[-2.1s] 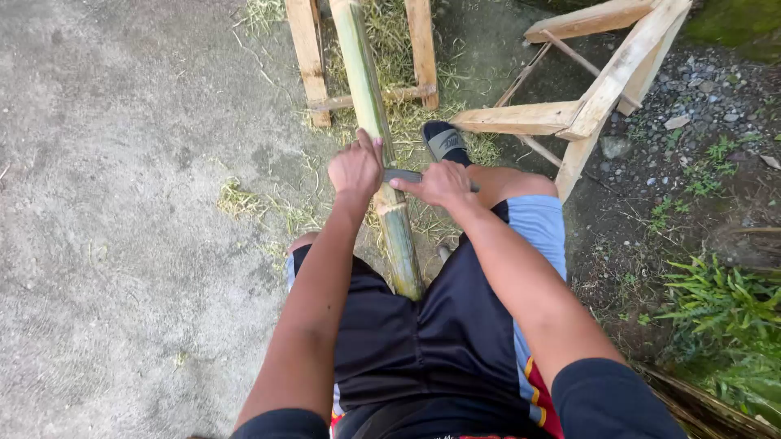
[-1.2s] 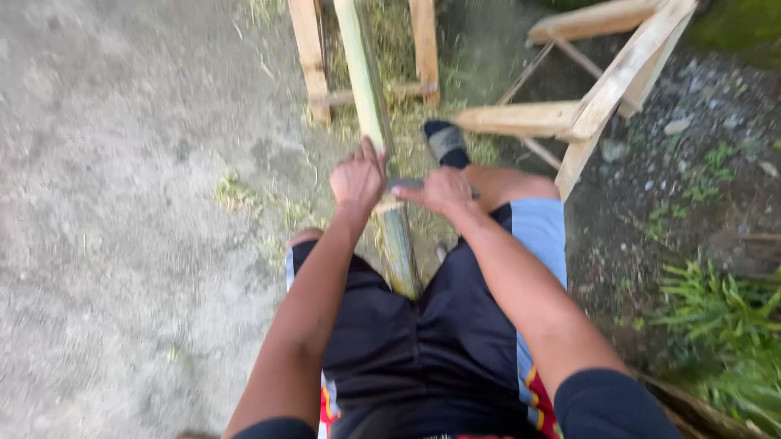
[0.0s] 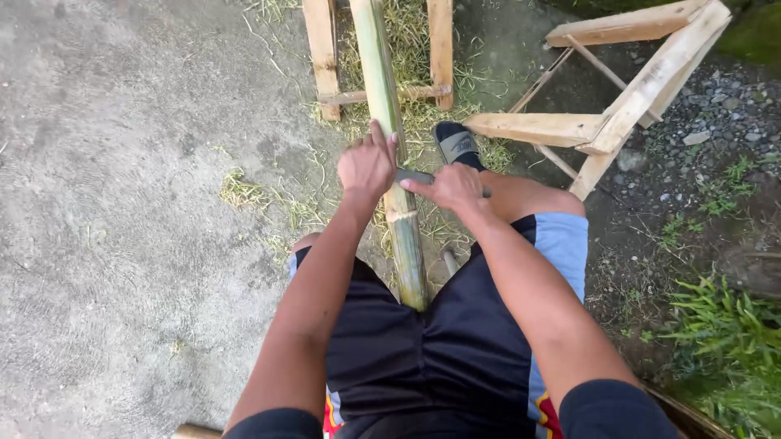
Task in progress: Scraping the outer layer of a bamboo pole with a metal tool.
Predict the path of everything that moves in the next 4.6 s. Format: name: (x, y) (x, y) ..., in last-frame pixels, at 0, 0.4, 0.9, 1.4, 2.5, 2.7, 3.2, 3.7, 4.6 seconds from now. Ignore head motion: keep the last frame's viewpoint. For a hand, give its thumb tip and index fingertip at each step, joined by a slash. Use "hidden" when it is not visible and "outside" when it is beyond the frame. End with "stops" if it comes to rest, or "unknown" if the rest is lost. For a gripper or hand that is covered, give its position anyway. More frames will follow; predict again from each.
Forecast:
metal knife: (422, 179) (423, 169) (419, 150) (419, 156) (418, 137) (411, 110) (409, 98) (409, 95) (400, 72)
left hand: (393, 135)/(370, 122) (390, 123)/(367, 109) (389, 104)/(365, 101) (389, 114)/(365, 101) (387, 92)/(362, 78) (377, 63)/(355, 58) (376, 48)/(356, 51) (375, 48)/(353, 45) (368, 27)/(344, 21)
right hand: (403, 188)/(446, 198) (401, 180)/(445, 189) (399, 161)/(445, 172) (401, 169)/(444, 177) (400, 150)/(445, 156) (393, 122)/(441, 133) (390, 106)/(437, 118) (390, 104)/(436, 109) (384, 81)/(431, 92)

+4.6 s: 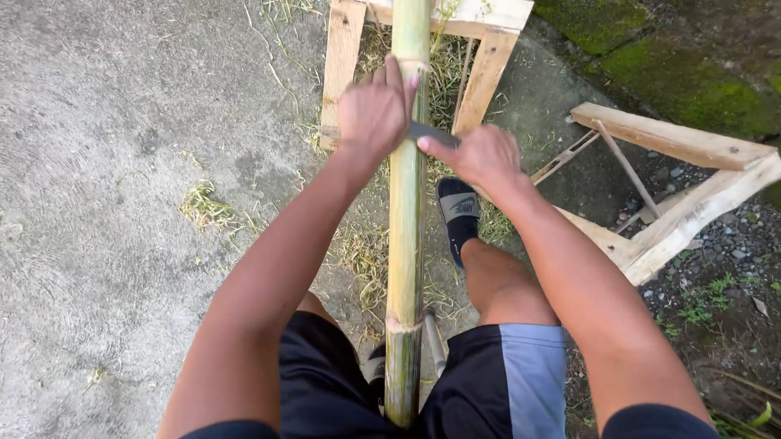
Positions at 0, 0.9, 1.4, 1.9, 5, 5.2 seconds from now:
metal knife: (439, 138) (440, 107) (438, 90) (438, 100) hidden hidden
left hand: (415, 78)/(385, 57) (410, 40)/(385, 39) (409, 31)/(396, 34) unknown
right hand: (420, 147)/(468, 165) (417, 116)/(466, 136) (420, 105)/(472, 124) (440, 113)/(470, 150) outside outside

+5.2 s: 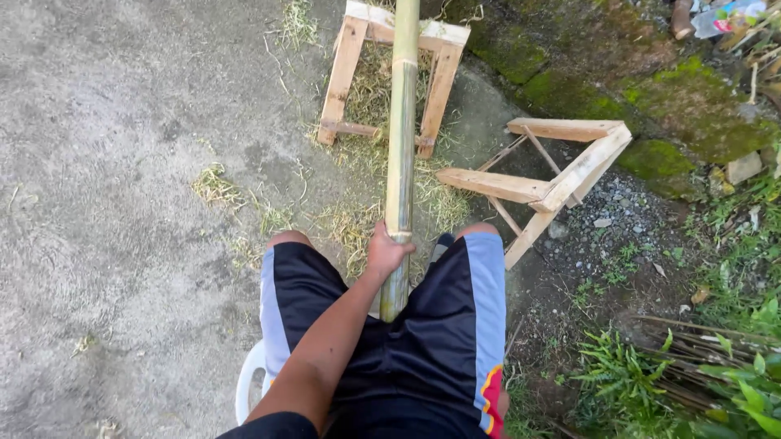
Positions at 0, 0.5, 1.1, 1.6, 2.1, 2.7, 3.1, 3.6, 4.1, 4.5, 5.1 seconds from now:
metal knife: hidden (486, 220) (422, 235) (421, 231) (421, 220) (417, 195) (420, 197) (416, 176) (418, 160) (415, 139) (413, 94)
left hand: (412, 244)/(389, 221) (414, 260)/(384, 237) (396, 205)/(387, 206) (394, 203)/(386, 206) (396, 191)/(386, 194) (392, 168)/(382, 175) (393, 164)/(385, 170) (391, 135)/(384, 139) (391, 124)/(386, 130) (386, 104)/(382, 115) (384, 72)/(379, 84)
right hand: (499, 375)/(497, 392) (487, 240)/(500, 242) (407, 241)/(439, 242) (406, 241)/(439, 244) (406, 227)/(440, 229) (400, 204)/(439, 211) (401, 204)/(437, 209) (401, 187)/(437, 194) (398, 165)/(435, 170) (396, 143)/(435, 153) (396, 96)/(430, 97)

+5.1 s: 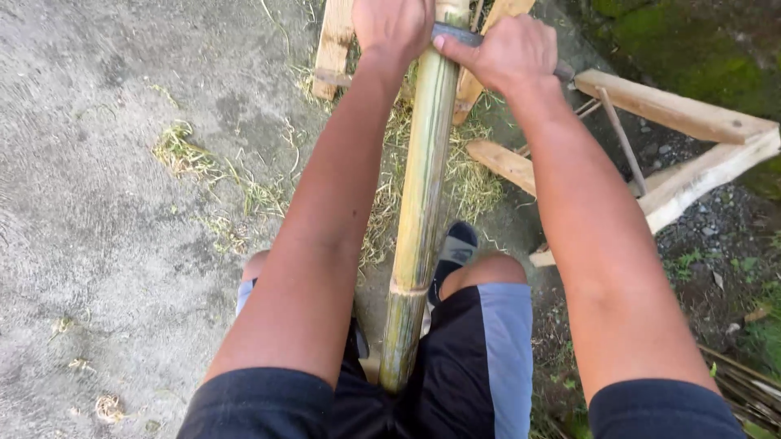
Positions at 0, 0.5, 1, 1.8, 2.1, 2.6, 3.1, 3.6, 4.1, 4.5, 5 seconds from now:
metal knife: (469, 40) (452, 95) (448, 230) (442, 273) (443, 270) (442, 265) (444, 257) (445, 244) (448, 227) (449, 204) (452, 183)
left hand: outside/(413, 10) (421, 32)/(400, 38) (414, 191)/(402, 193) (411, 233)/(399, 219) (411, 231)/(399, 218) (414, 225)/(401, 223) (413, 212)/(401, 212) (418, 193)/(401, 196) (415, 173)/(401, 175) (417, 152)/(403, 154) (418, 132)/(405, 136)
right hand: (438, 47)/(497, 49) (423, 104)/(476, 123) (420, 244)/(469, 245) (414, 285)/(456, 270) (415, 281)/(462, 278) (416, 280)/(463, 279) (416, 268)/(465, 271) (418, 253)/(466, 256) (419, 234)/(470, 236) (422, 212)/(474, 213) (424, 197)/(479, 203)

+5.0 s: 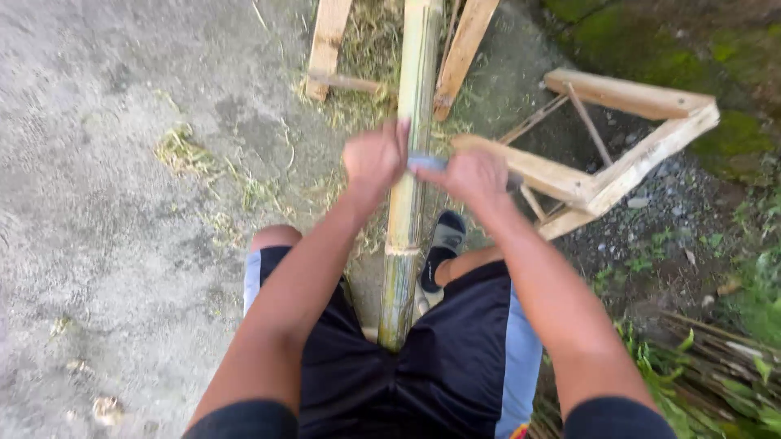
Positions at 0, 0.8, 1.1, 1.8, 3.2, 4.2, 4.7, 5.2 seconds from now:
metal knife: (437, 166) (436, 159) (437, 161) (439, 132) (430, 68) outside (424, 119) (412, 90)
left hand: (406, 121)/(394, 128) (403, 118)/(392, 125) (403, 107)/(393, 114) (406, 74)/(396, 90) (395, 6)/(387, 12) unknown
right hand: (414, 178)/(462, 183) (412, 169)/(462, 165) (411, 167)/(457, 166) (414, 137)/(467, 143) (409, 75)/(460, 76) (407, 1)/(456, 12) (418, 123)/(454, 149) (402, 97)/(456, 100)

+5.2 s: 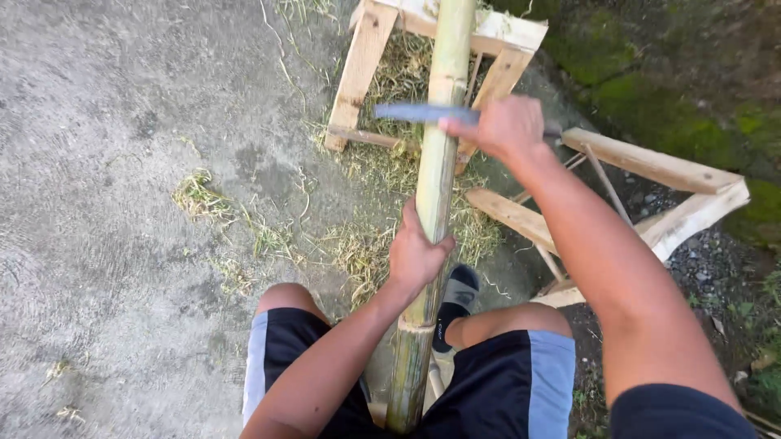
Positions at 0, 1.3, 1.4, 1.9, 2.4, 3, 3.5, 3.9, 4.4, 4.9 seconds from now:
green bamboo pole: (432, 210) (428, 183) (426, 187) (428, 188) (436, 189) (432, 190) (433, 189) (435, 184) (439, 182) (434, 200)
metal knife: (451, 117) (441, 253) (437, 276) (446, 245) (426, 289) (429, 256) (431, 254) (421, 283) (422, 278) (435, 287)
left hand: (452, 235)/(411, 190) (430, 348)/(386, 306) (429, 344)/(389, 305) (428, 341)/(389, 302) (430, 337)/(392, 302) (428, 333)/(389, 297) (429, 331)/(389, 295) (428, 331)/(388, 295) (430, 333)/(391, 297) (431, 336)/(394, 300)
right hand: (442, 124)/(495, 129) (443, 269)/(461, 284) (428, 291)/(456, 292) (425, 267)/(470, 266) (414, 295)/(462, 282) (409, 288)/(457, 277) (411, 288)/(461, 278) (413, 283)/(462, 272) (410, 275)/(454, 259) (420, 300)/(460, 299)

